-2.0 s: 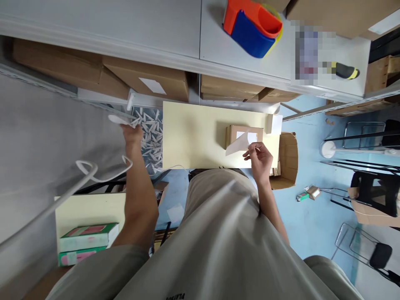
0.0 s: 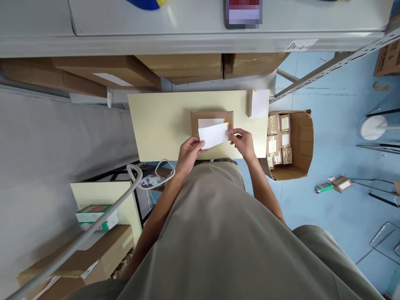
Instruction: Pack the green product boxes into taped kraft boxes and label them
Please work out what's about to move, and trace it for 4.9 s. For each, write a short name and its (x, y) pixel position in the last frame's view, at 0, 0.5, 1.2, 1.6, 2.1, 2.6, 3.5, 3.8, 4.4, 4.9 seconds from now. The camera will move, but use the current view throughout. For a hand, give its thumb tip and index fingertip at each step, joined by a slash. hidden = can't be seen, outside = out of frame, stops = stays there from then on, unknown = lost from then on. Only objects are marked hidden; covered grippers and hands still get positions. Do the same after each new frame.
white adhesive label: (214, 135) (208, 135) (212, 126) (211, 126) (211, 127) (209, 127) (210, 128) (210, 128) hidden hidden
small taped kraft box: (212, 124) (212, 124) (212, 124) (212, 124) (212, 124) (212, 124) (212, 124) (212, 124) (215, 143) (229, 151)
left hand: (206, 141)/(200, 143) (200, 139)/(196, 141) (200, 126)/(199, 129) (199, 127)/(199, 130) (199, 127)/(200, 131) (200, 127)/(202, 131) (193, 130)/(194, 132) (187, 140)/(189, 143) (193, 142)/(198, 136) (212, 145)/(212, 138)
right hand: (226, 131)/(228, 133) (217, 136)/(220, 140) (224, 123)/(226, 129) (225, 125)/(224, 128) (224, 123)/(226, 122) (204, 132)/(213, 117) (208, 137)/(219, 126) (221, 140)/(230, 135) (232, 154)/(239, 147) (244, 160)/(247, 157)

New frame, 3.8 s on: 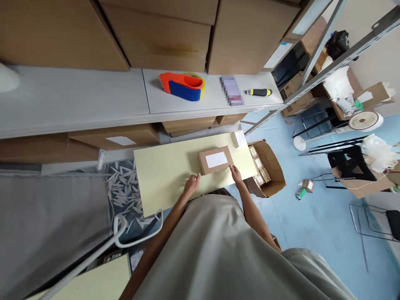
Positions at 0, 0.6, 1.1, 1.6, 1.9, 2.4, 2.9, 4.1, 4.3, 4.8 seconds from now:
small taped kraft box: (216, 160) (225, 167) (235, 172) (274, 157) (286, 171) (273, 180) (275, 173) hidden hidden hidden
left hand: (200, 173)/(201, 176) (211, 170)/(211, 166) (223, 170)/(220, 166) (274, 157)/(272, 149) (281, 172)/(281, 165) (268, 182)/(266, 179) (266, 177)/(263, 176) (241, 134)/(244, 123) (242, 117)/(243, 103) (227, 110)/(226, 99)
right hand: (230, 164)/(230, 161) (242, 170)/(242, 166) (250, 173)/(249, 173) (281, 167)/(272, 168) (289, 180)/(283, 182) (274, 186)/(271, 189) (263, 170)/(260, 172) (244, 132)/(236, 128) (243, 106)/(235, 98) (228, 91)/(228, 80)

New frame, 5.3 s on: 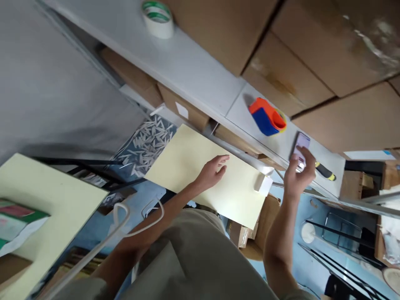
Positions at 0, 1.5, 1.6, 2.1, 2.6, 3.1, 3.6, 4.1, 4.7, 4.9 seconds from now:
green product box: hidden outside outside outside (22, 223) (69, 238) (128, 206) (184, 191) (214, 174) (215, 173)
left hand: (225, 165)/(231, 157) (125, 165)/(122, 157) (113, 176)/(110, 169) outside (27, 275)/(32, 274) (67, 256)/(66, 255) (85, 231)/(89, 213) (170, 193)/(171, 179) (210, 197)/(208, 185) (212, 196)/(206, 183)
right hand: (291, 156)/(295, 143) (135, 168)/(138, 164) (129, 173)/(129, 168) (14, 252)/outside outside (66, 238)/(61, 217) (128, 220)/(155, 192) (180, 214)/(190, 194) (216, 193)/(219, 181) (217, 190)/(228, 173)

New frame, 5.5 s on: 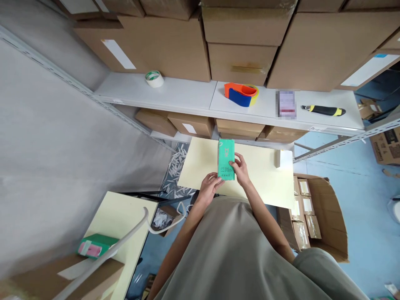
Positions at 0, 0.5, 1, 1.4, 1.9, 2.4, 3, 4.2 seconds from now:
right hand: (229, 161)/(232, 154) (222, 165)/(229, 151) (224, 162)/(224, 155) (220, 165)/(229, 150) (222, 164)/(228, 150) (227, 162)/(234, 149) unknown

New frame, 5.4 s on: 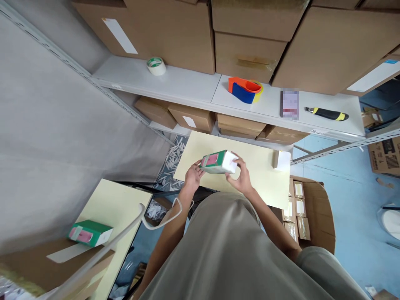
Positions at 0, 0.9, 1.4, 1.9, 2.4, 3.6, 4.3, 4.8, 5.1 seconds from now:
green product box: (219, 163) (216, 167) (202, 164) (197, 154) (192, 143) stops
folding kraft carton with white labels: hidden hidden hidden hidden outside outside hidden outside (81, 258)
left hand: (200, 164)/(201, 160) (211, 151)/(205, 145) (193, 169)/(192, 169) (190, 152)/(188, 153) (166, 182)/(172, 189) outside outside outside/(38, 293) (94, 250)/(98, 241)
right hand: (225, 174)/(231, 162) (225, 168)/(222, 181) (204, 155)/(208, 156) unknown

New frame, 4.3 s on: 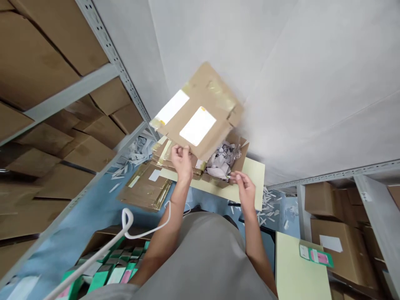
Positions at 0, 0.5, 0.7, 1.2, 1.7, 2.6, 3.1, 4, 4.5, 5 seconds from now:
folding kraft carton with white labels: (197, 112) (295, 213) (322, 259) outside outside outside outside outside outside outside
left hand: (189, 144)/(183, 149) (261, 196)/(260, 194) (284, 226)/(285, 223) (312, 274)/(311, 272) outside outside unknown
right hand: (238, 175)/(234, 173) (310, 243)/(310, 238) outside outside outside outside outside outside outside outside

